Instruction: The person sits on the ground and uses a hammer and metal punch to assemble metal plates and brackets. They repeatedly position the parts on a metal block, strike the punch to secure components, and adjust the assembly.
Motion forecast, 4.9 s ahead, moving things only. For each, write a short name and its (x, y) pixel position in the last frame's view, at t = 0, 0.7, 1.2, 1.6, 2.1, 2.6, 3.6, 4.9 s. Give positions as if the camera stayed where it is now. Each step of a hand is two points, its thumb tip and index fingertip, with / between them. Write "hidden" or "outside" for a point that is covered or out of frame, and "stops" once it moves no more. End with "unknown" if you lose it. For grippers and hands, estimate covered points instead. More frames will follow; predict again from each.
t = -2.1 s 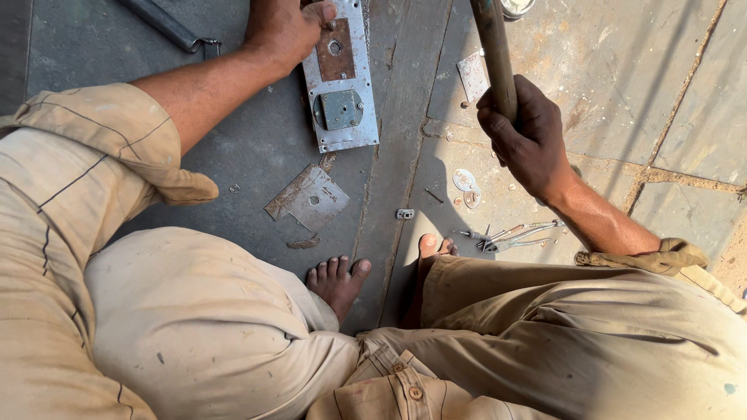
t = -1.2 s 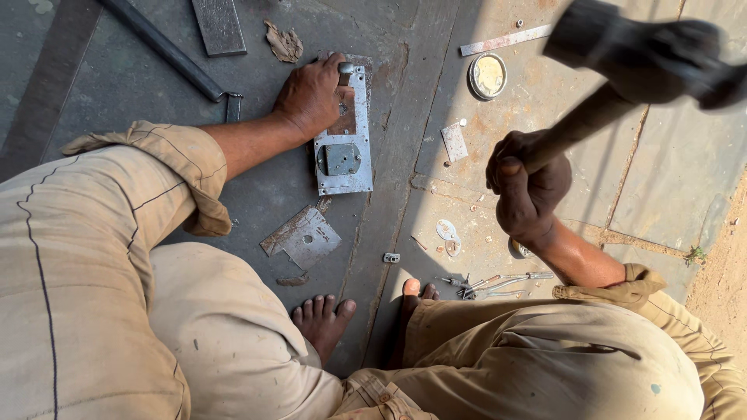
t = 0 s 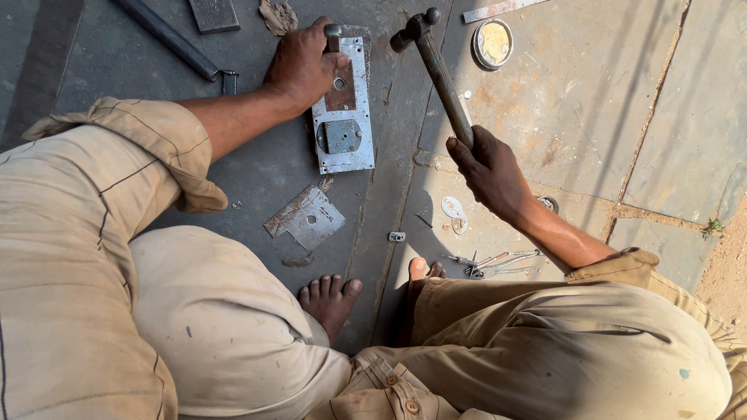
ball-peen hammer: (441, 82) (462, 109) (457, 116) (449, 120) (443, 113) (444, 117) (478, 128) (504, 99)
pointed steel punch: (333, 39) (325, 71) (323, 73) (327, 77) (330, 78) (333, 80) (322, 73) (341, 80)
left hand: (348, 62)/(337, 42) (345, 89)/(333, 84) (342, 89)/(335, 90) (345, 87)/(339, 87) (353, 85)/(343, 86) (352, 85)/(346, 75) (341, 298)/(344, 283) (353, 100)/(340, 85)
right hand: (453, 143)/(468, 163) (457, 154)/(468, 172) (453, 160)/(464, 176) (449, 160)/(462, 178) (447, 160)/(460, 178) (447, 161)/(460, 178) (462, 157)/(471, 168) (488, 152)/(496, 166)

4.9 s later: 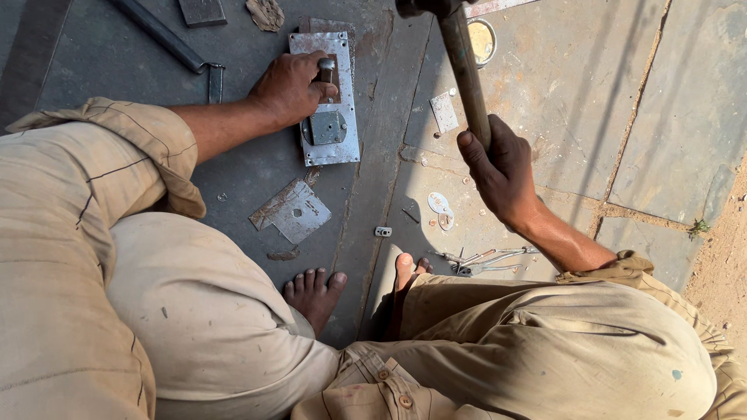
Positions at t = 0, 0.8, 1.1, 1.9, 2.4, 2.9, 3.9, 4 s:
ball-peen hammer: (465, 70) (428, 156) (420, 130) (420, 130) (420, 130) (435, 178) (440, 118) (438, 116)
large rectangular lock plate: (326, 102) (326, 102) (326, 102) (360, 114) (347, 125) (351, 119) (362, 104) (362, 104)
pointed steel punch: (326, 73) (268, 54) (225, 166) (230, 214) (230, 214) (230, 214) (320, 71) (310, 77)
flat steel chisel: (216, 84) (216, 84) (216, 84) (224, 113) (215, 127) (208, 139) hidden hidden
left hand: (337, 93)/(325, 78) (330, 291)/(331, 279) (333, 282)/(330, 272) (335, 291)/(335, 278) (334, 293)/(337, 278) (335, 295)/(324, 282) (345, 76)/(339, 77) (325, 81)/(321, 84)
right hand: (464, 139)/(474, 153) (427, 175)/(440, 197) (375, 182)/(377, 130) (411, 120)/(401, 123) (404, 147)/(422, 135) (432, 201)/(441, 205) (432, 174)/(437, 180) (434, 174)/(439, 180)

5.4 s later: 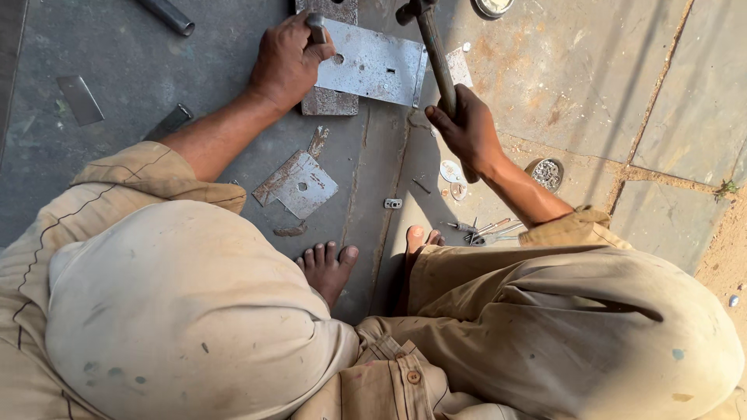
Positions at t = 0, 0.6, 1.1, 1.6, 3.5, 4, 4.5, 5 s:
ball-peen hammer: (439, 68) (429, 74) (494, 77) (541, 68) (454, 167) stops
large rectangular lock plate: (368, 64) (365, 64) (362, 67) (362, 67) (362, 67) (362, 67) (387, 23) outside
pointed steel punch: (316, 29) hidden hidden hidden hidden (27, 88) stops
left hand: (335, 45)/(324, 40) (356, 35)/(346, 36) unknown
right hand: (427, 110)/(442, 113) (408, 88)/(416, 75) (473, 86)/(474, 94) (538, 86)/(524, 89) (521, 134)/(530, 122) (404, 104)/(392, 27) (397, 86)/(401, 2) (340, 8)/outside

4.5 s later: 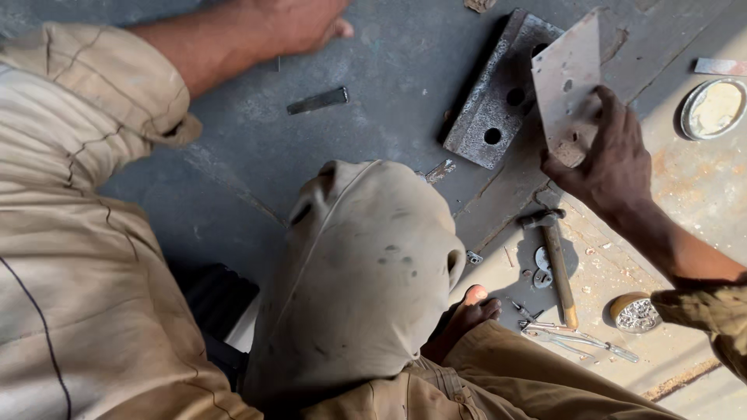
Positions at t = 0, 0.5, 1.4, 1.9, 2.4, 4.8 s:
large rectangular lock plate: (568, 87) (615, 45) (600, 50) stops
pointed steel punch: (239, 21) (239, 21) (330, 10) outside stops
flat steel chisel: (317, 102) (317, 102) outside outside stops
large steel L-square: (232, 42) (232, 42) (232, 42) (232, 42) outside hidden
left hand: (339, 42)/(334, 17) (315, 33)/(293, 11) (329, 28)/(317, 2) outside (281, 36)/outside outside
right hand: (547, 165)/(603, 90) (536, 66)/(587, 43) (502, 55)/(558, 36) (501, 54)/(559, 33) (501, 55)/(558, 35) (481, 61)/(555, 34)

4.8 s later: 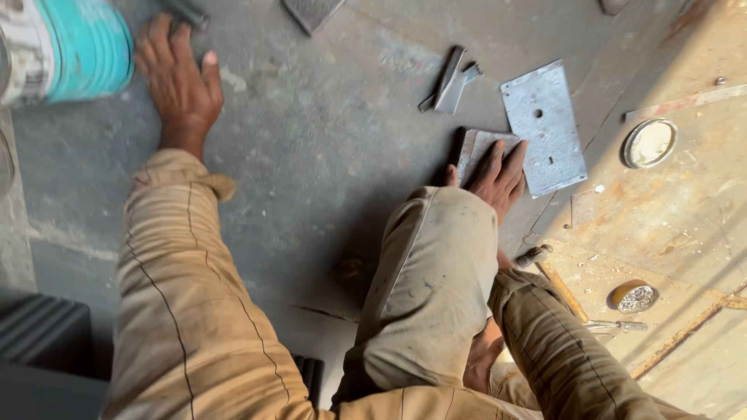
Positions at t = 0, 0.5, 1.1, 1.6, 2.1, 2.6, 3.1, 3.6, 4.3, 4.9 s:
ball-peen hammer: (558, 283) (558, 283) (558, 283) (558, 283) (558, 283) (558, 283) (558, 283) (557, 300) (535, 340) outside
steel block with three holes: (482, 155) (482, 155) (482, 155) (482, 155) (482, 155) (480, 164) (457, 168) (461, 169) (460, 157) (441, 170)
small metal bracket: (488, 298) (488, 298) (488, 298) (488, 298) (488, 298) (491, 307) (473, 301) (455, 295) stops
small thin metal strip: (452, 96) (452, 96) (452, 96) (452, 96) (452, 96) (452, 96) (452, 96) (452, 96) (452, 96) (469, 102)
left hand: (202, 46)/(181, 23) (204, 41)/(179, 11) (333, 331)/(356, 301) (298, 287)/(318, 248) (355, 309)/(408, 276) (434, 225)/(494, 240) (379, 211)/(414, 232) (419, 242)/(448, 233) (421, 227)/(447, 215) (450, 129)/(473, 136)
right hand: (450, 171)/(503, 145) (455, 167)/(503, 145) (439, 174)/(493, 172) (376, 297)/(404, 316) (462, 330)/(443, 335) (488, 320)/(514, 337) (461, 304)/(474, 303) (534, 305)/(558, 297) (533, 315)/(547, 320) (409, 368)/(417, 371)

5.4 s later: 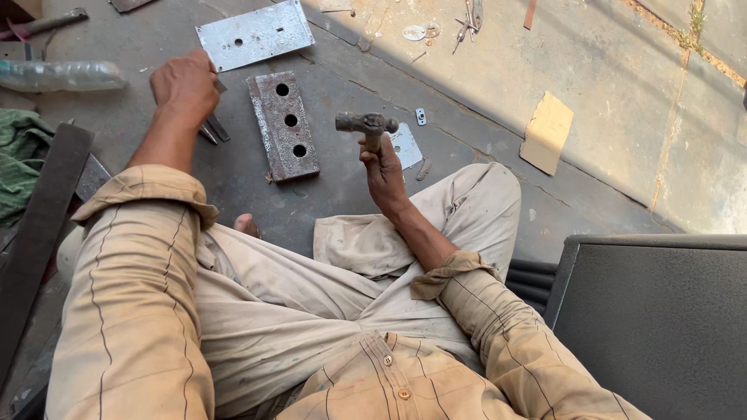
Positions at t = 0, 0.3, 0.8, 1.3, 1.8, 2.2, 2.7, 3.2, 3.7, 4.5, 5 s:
ball-peen hammer: (371, 138) (365, 106) (403, 118) (419, 68) stops
small metal bracket: (420, 117) (420, 117) (420, 117) (420, 117) (417, 111) (403, 107) (341, 129) (320, 181) (332, 202) (327, 215) (327, 215)
small thin metal strip: (218, 84) hidden hidden hidden (172, 134) stops
thin metal key: hidden hidden hidden hidden hidden hidden hidden hidden (472, 24) (333, 128) (301, 112)
left hand: (211, 77)/(206, 69) (180, 98)/(146, 84) (308, 118)/(289, 88) (283, 75)/(282, 79) (297, 136)/(276, 122) (301, 141)/(280, 132) (323, 114)/(328, 127) (323, 186)/(329, 181) (333, 194)/(327, 191) (330, 114)/(334, 134) (310, 114)/(309, 125)
right hand: (363, 143)/(358, 134) (359, 135)/(365, 124) (387, 129)/(386, 114) (430, 76)/(430, 76) (417, 116)/(419, 107) (401, 110)/(400, 104) (357, 114)/(352, 111) (423, 52)/(427, 32) (469, 27)/(474, 33) (332, 152)/(336, 153) (343, 152)/(347, 138)

